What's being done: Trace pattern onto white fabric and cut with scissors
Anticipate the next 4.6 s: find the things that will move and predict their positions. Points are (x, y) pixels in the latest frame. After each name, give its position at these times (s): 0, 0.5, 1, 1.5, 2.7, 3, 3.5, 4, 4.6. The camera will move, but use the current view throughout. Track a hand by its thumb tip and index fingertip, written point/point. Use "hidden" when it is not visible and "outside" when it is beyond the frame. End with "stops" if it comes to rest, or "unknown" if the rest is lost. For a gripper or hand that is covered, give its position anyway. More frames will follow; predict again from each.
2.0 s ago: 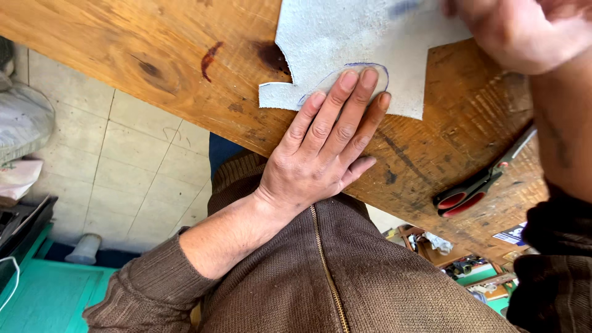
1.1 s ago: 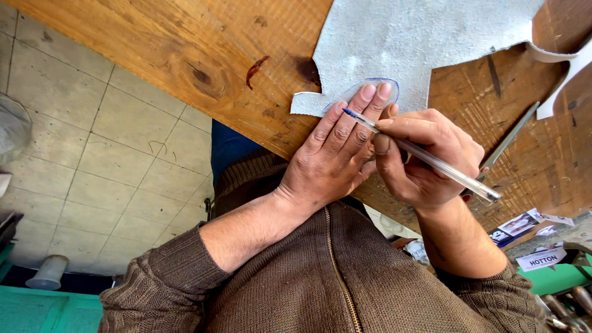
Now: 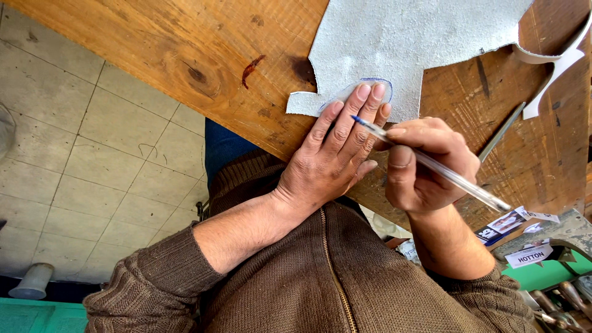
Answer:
clear ballpoint pen with blue tip: (431, 164) (412, 145) (411, 138) (407, 137) (414, 135) (416, 133) (426, 130) (402, 139) (394, 143)
left hand: (382, 158)/(389, 106) (380, 146)/(386, 99) (380, 146)/(385, 96) (375, 141)/(386, 97) (377, 142)/(386, 97) (379, 145)/(386, 99) (385, 152)/(385, 102) (375, 144)/(384, 97) (372, 137)/(386, 95)
right hand: (399, 148)/(397, 135) (380, 125)/(377, 118) (381, 119)/(379, 108) (379, 117)/(377, 109) (386, 114)/(385, 105) (392, 112)/(390, 103) (398, 111)/(396, 101) (373, 117)/(372, 111) (362, 121)/(362, 114)

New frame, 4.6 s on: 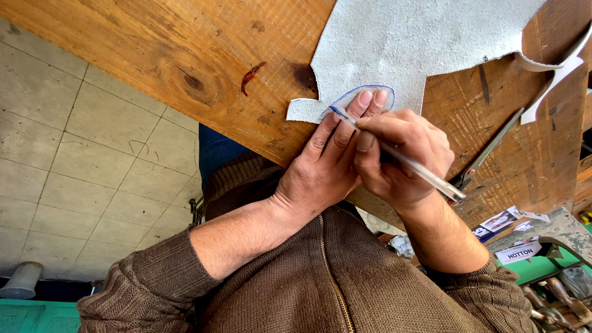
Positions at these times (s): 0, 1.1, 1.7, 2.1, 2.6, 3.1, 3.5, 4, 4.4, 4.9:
clear ballpoint pen with blue tip: (398, 153) (393, 154) (390, 155) (456, 154) (441, 157) (413, 146) (418, 151) (423, 159) (403, 147) (399, 145)
left hand: (374, 145)/(389, 102) (373, 143)/(388, 102) (372, 144)/(389, 104) (382, 163)/(393, 113) (389, 163)/(397, 114) (378, 170)/(397, 116) (360, 159)/(384, 112) (426, 149)/(408, 143) (386, 131)/(387, 135) (379, 135)/(387, 135)
right hand: (366, 130)/(365, 122) (360, 134)/(359, 125) (358, 137)/(354, 128) (425, 139)/(419, 122) (425, 152)/(419, 135) (407, 145)/(403, 123) (414, 150)/(414, 134) (430, 158)/(417, 140) (403, 149)/(392, 127) (399, 145)/(390, 125)

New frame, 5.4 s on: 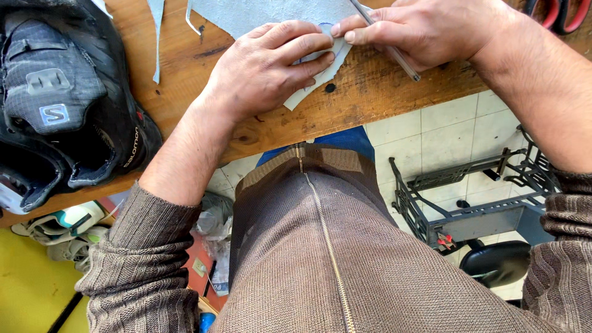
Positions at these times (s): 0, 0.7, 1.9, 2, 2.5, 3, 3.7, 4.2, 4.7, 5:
clear ballpoint pen with blue tip: (384, 37) (421, 107) (368, 113) stops
left hand: (316, 65)/(330, 58) (321, 64)/(333, 53) (314, 52)/(328, 50) (313, 50)/(326, 49) (310, 53)/(326, 50) (306, 58)/(328, 49) stops
right hand: (383, 48)/(352, 41) (383, 96)/(384, 90) (334, 97)/(341, 94) (334, 97)/(342, 94) (336, 97)/(343, 95) (340, 96)/(347, 93) stops

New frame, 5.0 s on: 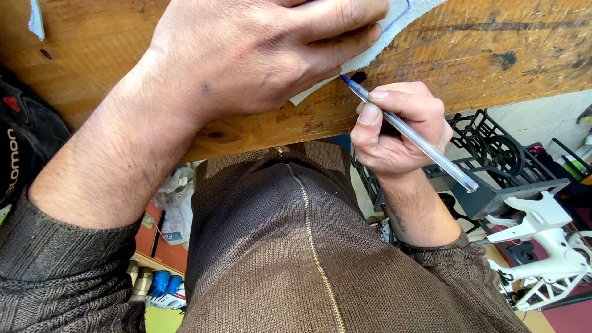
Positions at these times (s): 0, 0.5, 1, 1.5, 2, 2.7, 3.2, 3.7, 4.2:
clear ballpoint pen with blue tip: (409, 132) (407, 134) (407, 133) (403, 134) (398, 136) (428, 131) (428, 118) (431, 114) (429, 113)
left hand: (327, 38)/(369, 25) (324, 35)/(368, 27) (324, 36)/(367, 26) (321, 37)/(366, 28) (326, 36)/(367, 24) (326, 29)/(365, 21) (328, 23)/(367, 19) (328, 25)/(372, 15) (325, 23)/(368, 12)
right hand: (372, 103)/(383, 96) (371, 104)/(381, 96) (371, 105)/(383, 97) (367, 104)/(377, 98) (363, 106)/(371, 101) (379, 106)/(390, 98) (379, 90)/(383, 89) (387, 85)/(395, 81) (389, 83)/(398, 80)

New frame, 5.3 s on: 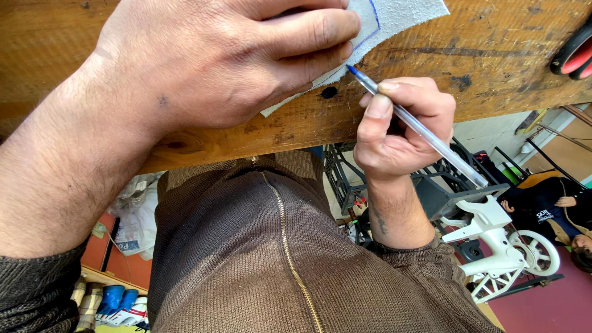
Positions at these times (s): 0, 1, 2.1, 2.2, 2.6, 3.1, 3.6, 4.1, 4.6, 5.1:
clear ballpoint pen with blue tip: (416, 125) (451, 105) (444, 107) (450, 103) (458, 97) (461, 97) (518, 91) (537, 15) (525, 22) (524, 23)
left hand: (292, 47)/(334, 44) (292, 43)/(337, 43) (291, 46)/(341, 43) (291, 50)/(337, 47) (290, 50)/(338, 43) (291, 48)/(340, 44) (295, 57)/(337, 57) (280, 63)/(318, 54) (284, 75)/(299, 50) (278, 63)/(310, 47)
right hand: (380, 97)/(392, 93) (401, 75)/(414, 72) (399, 73)/(409, 73) (406, 70)/(416, 66) (415, 67)/(428, 62) (421, 66)/(434, 62) (470, 67)/(482, 64) (428, 36)/(427, 21) (420, 30)/(419, 23) (421, 33)/(422, 31)

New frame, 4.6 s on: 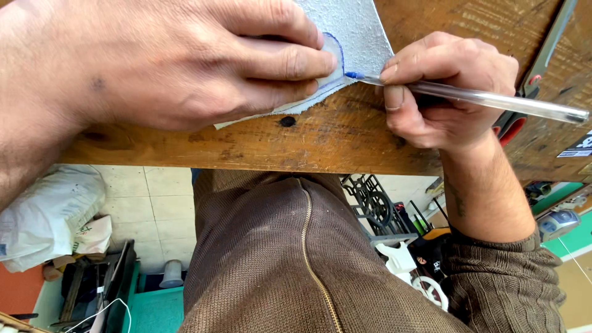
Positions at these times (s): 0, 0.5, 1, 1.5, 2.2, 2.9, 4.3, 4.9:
clear ballpoint pen with blue tip: (466, 95) (465, 96) (467, 92) (373, 125) (406, 165) (338, 165) (313, 162) (312, 165)
left hand: (255, 81)/(276, 62) (251, 67)/(287, 63) (250, 70)/(286, 64) (276, 97)/(291, 86) (282, 106)/(294, 86) (268, 47)/(304, 51) (258, 52)/(298, 53) (260, 54)/(297, 51)
right hand: (386, 78)/(386, 72) (387, 81)/(387, 81) (394, 82)/(394, 77) (363, 111)/(346, 92) (370, 168)/(385, 107) (305, 122)/(316, 121) (275, 126)/(284, 117) (274, 130)/(285, 121)

